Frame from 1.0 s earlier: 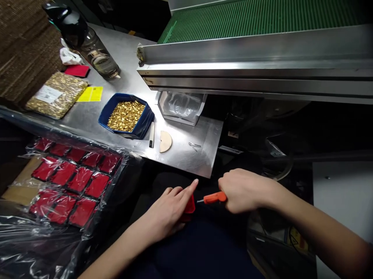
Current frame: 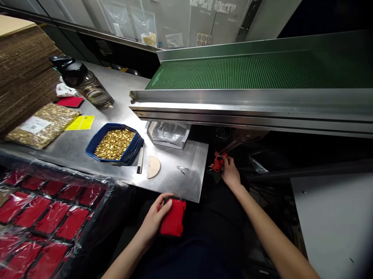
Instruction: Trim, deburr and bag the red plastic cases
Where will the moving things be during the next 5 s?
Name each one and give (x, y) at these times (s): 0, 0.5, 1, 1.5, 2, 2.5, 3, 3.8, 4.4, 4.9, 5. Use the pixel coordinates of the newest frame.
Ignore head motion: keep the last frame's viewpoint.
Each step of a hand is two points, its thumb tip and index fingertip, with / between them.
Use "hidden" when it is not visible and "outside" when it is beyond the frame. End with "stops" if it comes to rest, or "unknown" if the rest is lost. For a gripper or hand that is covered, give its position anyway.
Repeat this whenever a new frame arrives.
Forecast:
red plastic case with black rim: (173, 217) (196, 193) (184, 181) (186, 178) (186, 178) (186, 178) (186, 178) (185, 180) (185, 207) (192, 196) (189, 198)
small clear plastic bag: hidden hidden hidden (173, 131) (180, 140) (196, 182) (189, 191) (164, 213) (173, 198) (182, 185) (185, 188)
left hand: (173, 199)/(174, 196) (186, 177)/(188, 171) (172, 156)/(174, 156) (177, 129)/(173, 131) (180, 143)/(178, 150) (190, 175)/(186, 184) (177, 189)/(178, 191) (155, 210)/(144, 223) (170, 195)/(166, 204) (180, 199)/(182, 198) (181, 199)/(184, 197)
right hand: (224, 167)/(220, 159) (198, 196)/(200, 197) (191, 187)/(195, 183) (204, 205)/(202, 205) (199, 180)/(197, 178) (194, 184)/(203, 178) (208, 192)/(205, 190) (187, 189)/(183, 192) (193, 219)/(191, 219) (195, 208)/(194, 209) (193, 211)/(192, 211)

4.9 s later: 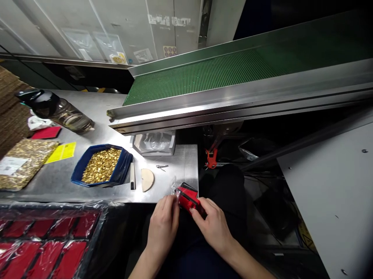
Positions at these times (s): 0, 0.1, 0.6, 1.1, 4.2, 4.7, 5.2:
red plastic case with black rim: (188, 198) (186, 201) (174, 204) (179, 198) hidden hidden hidden
small clear plastic bag: (177, 190) (180, 193) (170, 199) (177, 196) hidden hidden hidden
left hand: (177, 204)/(179, 203) (177, 204)/(181, 202) (172, 202)/(168, 195) (171, 195)/(168, 195) (78, 186)/(82, 185) (104, 165)/(99, 168) (114, 167)/(120, 169)
right hand: (194, 209)/(193, 211) (192, 212)/(191, 213) (171, 214)/(174, 205) (196, 198)/(191, 200) unknown

